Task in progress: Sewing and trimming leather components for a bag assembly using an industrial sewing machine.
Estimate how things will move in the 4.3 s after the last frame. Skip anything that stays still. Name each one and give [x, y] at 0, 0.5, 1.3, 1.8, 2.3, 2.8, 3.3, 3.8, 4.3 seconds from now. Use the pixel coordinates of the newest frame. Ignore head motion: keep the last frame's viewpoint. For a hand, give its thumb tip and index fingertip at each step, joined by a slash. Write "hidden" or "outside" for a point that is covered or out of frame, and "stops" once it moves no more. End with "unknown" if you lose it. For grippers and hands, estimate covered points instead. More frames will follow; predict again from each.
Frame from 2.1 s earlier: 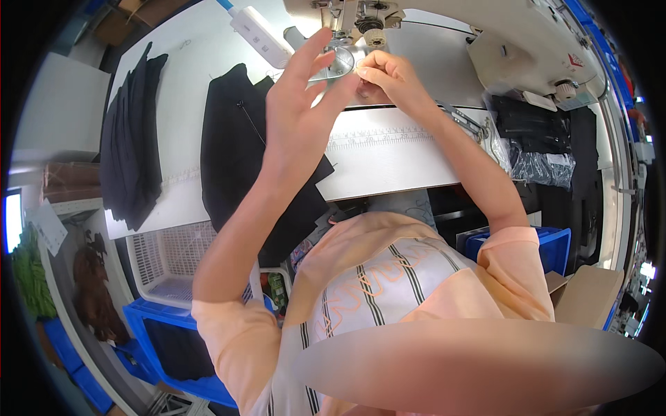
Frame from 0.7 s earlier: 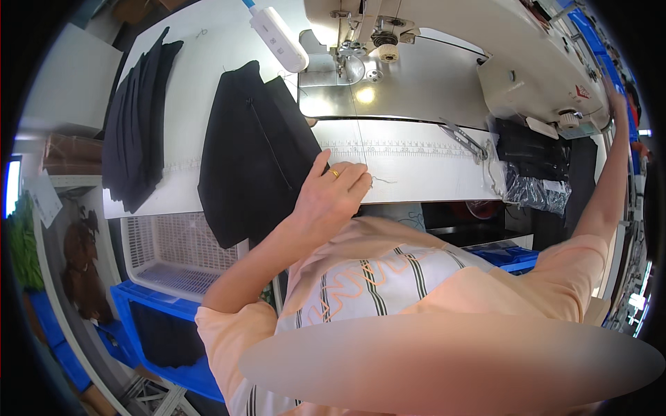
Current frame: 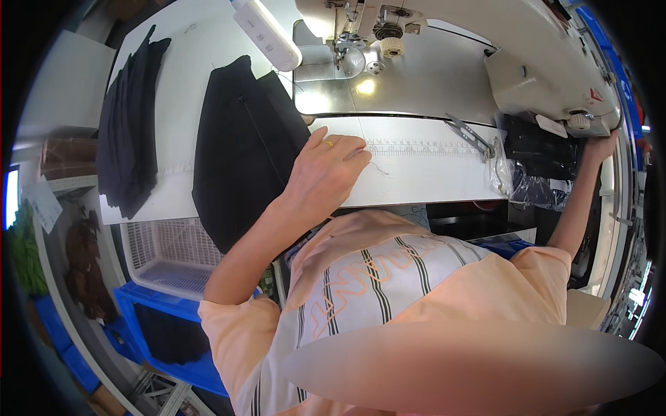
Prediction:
black fabric panel with zipper: [250, 149] [250, 149] [250, 149] [250, 149] [250, 149] [250, 149] [250, 149] [262, 146] [283, 148]
metal thread snips: [470, 136] [470, 136] [470, 122] [390, 78] [394, 63] [346, 92] [402, 83] [457, 79] [457, 79]
black sewing thread: [361, 127] hidden hidden hidden hidden [343, 80] [374, 101] hidden hidden
left hand: [357, 165]/[364, 156] [345, 204]/[364, 178] [282, 157]/[291, 136] [188, 124]/[188, 111] [186, 126]/[184, 112] [188, 126]/[188, 113] [188, 135]/[185, 117] [282, 217]/[284, 177] [313, 225]/[273, 181]
right hand: [617, 120]/[607, 110] [619, 129]/[612, 120] [476, 135]/[479, 122] [394, 85]/[394, 78] [393, 70]/[391, 54] [350, 101]/[342, 88] [415, 101]/[414, 75] [380, 116]/[386, 73] [354, 163]/[308, 146]

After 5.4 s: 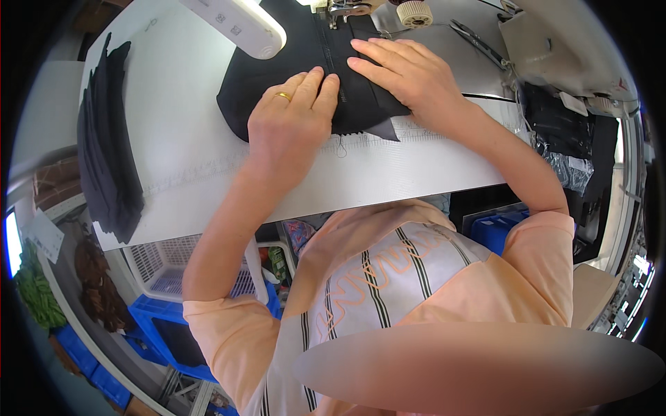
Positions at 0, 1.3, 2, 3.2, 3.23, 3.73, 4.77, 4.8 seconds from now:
black fabric panel with zipper: [317, 64] [348, 41] [367, 42] [325, 49] stops
left hand: [320, 99]/[330, 77] [328, 57]/[306, 63] [326, 55]/[317, 37] [329, 70]/[335, 54] stops
right hand: [390, 83]/[353, 58] [383, 50]/[379, 57] [412, 27]/[402, 22] [562, 104]/[560, 73] [585, 105]/[585, 77] unknown

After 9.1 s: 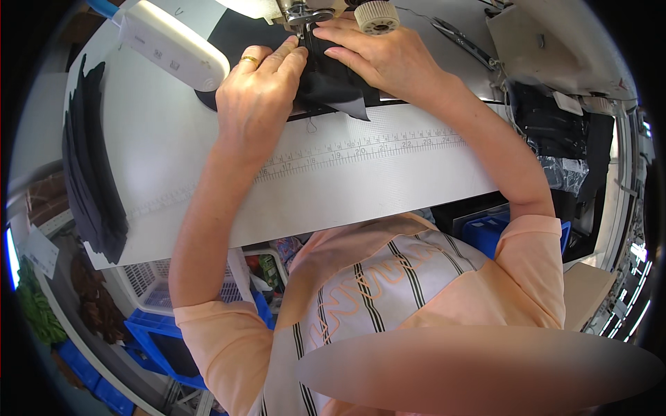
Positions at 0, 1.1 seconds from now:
right hand: [329, 58]/[324, 39] [346, 49]/[347, 26]

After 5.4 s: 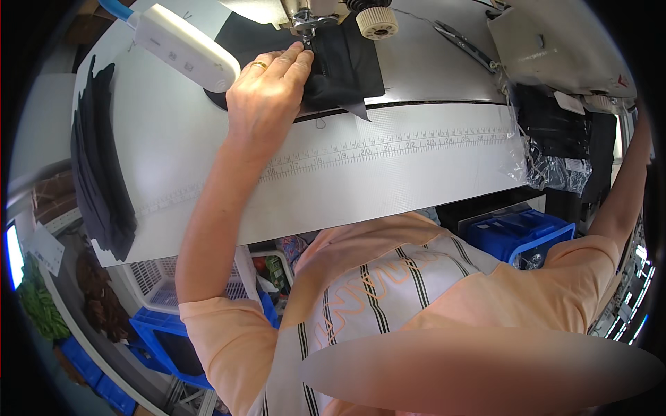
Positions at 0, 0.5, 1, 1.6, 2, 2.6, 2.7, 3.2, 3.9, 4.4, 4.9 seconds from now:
black fabric panel with zipper: [302, 54] [301, 53] [298, 51] [266, 96] [268, 156] [288, 156] [291, 155] [296, 157] [296, 157] [302, 150] [304, 150]
metal thread snips: [464, 47] [464, 47] [464, 47] [464, 47] [464, 47] [461, 59] [416, 91] [352, 115] [343, 111] [344, 101] [338, 102]
black sewing thread: hidden hidden hidden [333, 37] [333, 37] [303, 75] [308, 74] [308, 79] [309, 69] hidden hidden
left hand: [285, 86]/[309, 49] [277, 78]/[306, 44] [279, 75]/[307, 43] [265, 130]/[277, 101] [296, 217]/[295, 178] [291, 109]/[280, 97] [304, 104]/[285, 95] [303, 93]/[299, 97] [306, 102]/[309, 90] [295, 93]/[279, 94] [288, 92]/[282, 97]

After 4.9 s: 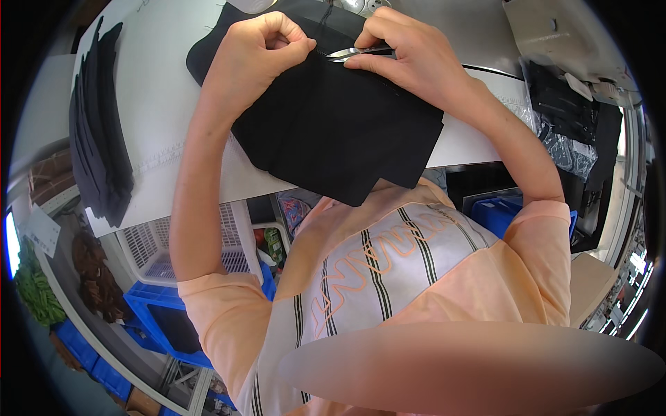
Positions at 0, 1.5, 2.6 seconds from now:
black fabric panel with zipper: [319, 102] [309, 87] [262, 152]
metal thread snips: [359, 54] [414, 49] [356, 179]
left hand: [307, 44]/[300, 49] [273, 92]/[271, 66] [255, 144]/[266, 123]
right hand: [353, 61]/[371, 47] [399, 58]/[419, 46] [356, 173]/[342, 142]

